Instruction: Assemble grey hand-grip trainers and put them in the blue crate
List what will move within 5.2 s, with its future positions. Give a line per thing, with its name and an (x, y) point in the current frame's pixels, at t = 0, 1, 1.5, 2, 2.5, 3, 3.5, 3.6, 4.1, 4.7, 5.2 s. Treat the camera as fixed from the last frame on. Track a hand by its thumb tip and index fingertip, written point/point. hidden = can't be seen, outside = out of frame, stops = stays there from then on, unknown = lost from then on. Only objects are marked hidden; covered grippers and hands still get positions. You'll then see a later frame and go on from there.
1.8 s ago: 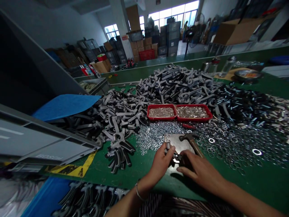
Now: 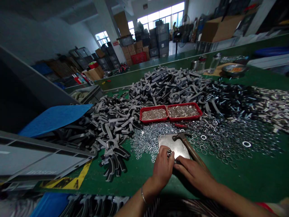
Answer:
grey grip trainer handle with spring: (173, 159) (171, 144) (171, 144) (174, 146) (174, 148) (173, 146) (173, 147) (172, 144) (172, 143) (179, 139) (183, 161)
long hooked grey handle: hidden hidden hidden hidden hidden hidden hidden hidden hidden (148, 87) (172, 155)
wooden-handled hammer: (195, 155) (219, 156) (210, 157) (210, 154) (206, 152) (196, 145) (199, 143) (197, 140) (213, 155) stops
left hand: (170, 152)/(172, 153) (175, 111)/(176, 113) (175, 110)/(175, 111) (176, 138)/(174, 140) (178, 141)/(176, 142) (177, 155)/(172, 131) (180, 154)/(170, 131) (179, 147)/(168, 126) (147, 100)/(146, 101) (153, 86)/(151, 87) (172, 146)/(177, 151)
right hand: (175, 164)/(177, 169) (222, 169)/(218, 161) (211, 166)/(208, 162) (212, 157)/(206, 161) (207, 158)/(204, 159) (197, 149)/(199, 156) (200, 142)/(197, 144) (198, 143)/(195, 138) (184, 142)/(179, 139) (187, 132)/(182, 134) (183, 151)/(182, 153)

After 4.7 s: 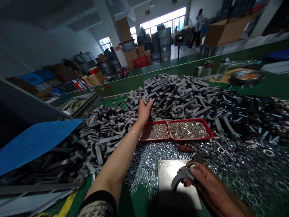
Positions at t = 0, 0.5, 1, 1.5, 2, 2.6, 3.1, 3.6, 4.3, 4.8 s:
grey grip trainer handle with spring: (184, 174) outside outside outside outside (180, 190) (180, 190) (180, 190) (180, 191) (183, 193)
long hooked grey handle: (146, 101) (175, 206) (176, 215) (181, 215) outside (171, 180) (171, 180) (171, 180) (174, 176) hidden
left hand: (152, 101)/(149, 102) (175, 198)/(182, 201) (177, 213)/(185, 214) (182, 216)/(187, 216) outside (182, 167)/(174, 158) (176, 128)/(178, 129) (181, 142)/(182, 142) (172, 181)/(174, 184) (182, 182)/(183, 182)
right hand: (195, 168)/(188, 167) (192, 212)/(190, 205) outside outside outside (194, 141)/(193, 143) (185, 128)/(185, 130) (187, 172)/(187, 177) (190, 173)/(187, 175) (192, 173)/(190, 172)

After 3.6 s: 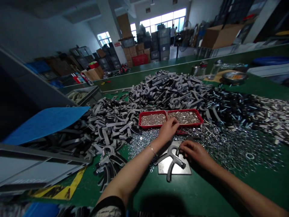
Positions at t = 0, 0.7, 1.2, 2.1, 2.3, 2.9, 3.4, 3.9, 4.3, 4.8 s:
grey grip trainer handle with spring: (175, 162) (175, 162) (177, 164) (178, 163) (180, 162) (171, 156) (168, 156) (167, 157) stops
long hooked grey handle: (168, 153) (171, 152) hidden hidden hidden (178, 152) (176, 157) stops
wooden-handled hammer: (217, 178) hidden hidden (200, 163) (200, 163) (216, 165) stops
red-handled awl: (181, 132) (181, 132) (181, 132) (181, 132) (181, 132) (182, 133) (193, 132) (181, 139) (180, 126) (183, 143)
left hand: (178, 124)/(178, 125) (169, 154)/(171, 155) (177, 154)/(178, 155) (175, 167)/(173, 151) (174, 167)/(174, 150) (168, 159)/(166, 151) (170, 163)/(169, 151) (169, 163)/(167, 152) (155, 127)/(156, 125) (146, 118)/(147, 119)
right hand: (181, 145)/(181, 150) (184, 148)/(181, 151) (185, 149)/(184, 148) (202, 170)/(196, 168) (200, 170)/(198, 171) (185, 136)/(186, 135) (186, 135)/(187, 136) (174, 142)/(176, 144) (181, 130)/(184, 129) (161, 120)/(161, 121)

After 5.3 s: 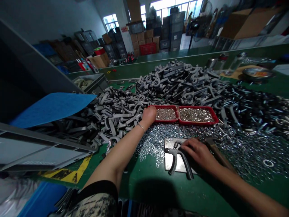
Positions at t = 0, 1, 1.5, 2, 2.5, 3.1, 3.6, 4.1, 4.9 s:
grey grip trainer handle with spring: (174, 154) (174, 154) (174, 154) (174, 154) (174, 154) (174, 158) (174, 164) (173, 159) (175, 157)
wooden-handled hammer: (224, 161) (224, 161) (224, 161) (224, 161) (224, 161) (224, 161) (224, 161) (226, 168) (220, 173)
left hand: (153, 111)/(155, 110) (168, 136)/(169, 135) (162, 116)/(163, 117) (157, 113)/(157, 114) (158, 110)/(158, 111) (176, 150)/(176, 152) (181, 153)/(177, 154) (176, 156)/(179, 150) (173, 150)/(177, 148)
right hand: (182, 143)/(182, 146) (188, 159)/(177, 154) (202, 168)/(194, 161) (206, 172)/(199, 165) (204, 171)/(198, 165) (204, 170)/(199, 165) (204, 171)/(197, 165) (227, 170)/(224, 160) (228, 181)/(213, 162)

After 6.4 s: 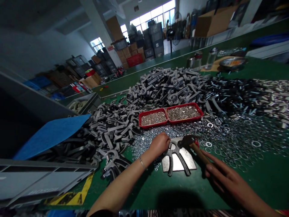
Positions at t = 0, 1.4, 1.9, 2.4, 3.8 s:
grey grip trainer handle with spring: (170, 156) (170, 156) (170, 156) (103, 170) (104, 174)
long hooked grey handle: (179, 155) (179, 155) (179, 155) (108, 162) (109, 169)
wooden-handled hammer: (206, 161) (191, 158) hidden hidden hidden
stack of grey grip trainers: (115, 166) (115, 166) (115, 166) (115, 166) (112, 178)
left hand: (169, 140)/(169, 143) (165, 153)/(165, 154) (163, 156)/(162, 156) (100, 169)/(100, 167) (105, 184)/(112, 173)
right hand: (208, 165)/(203, 152) (201, 167)/(190, 152) unknown

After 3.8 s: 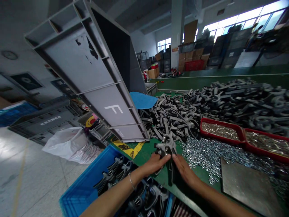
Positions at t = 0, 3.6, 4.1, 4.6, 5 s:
short grey handle: hidden hidden (205, 174) (203, 166) (241, 173)
small metal spring: hidden hidden hidden outside (276, 184)
right hand: (173, 156)/(167, 151) outside unknown

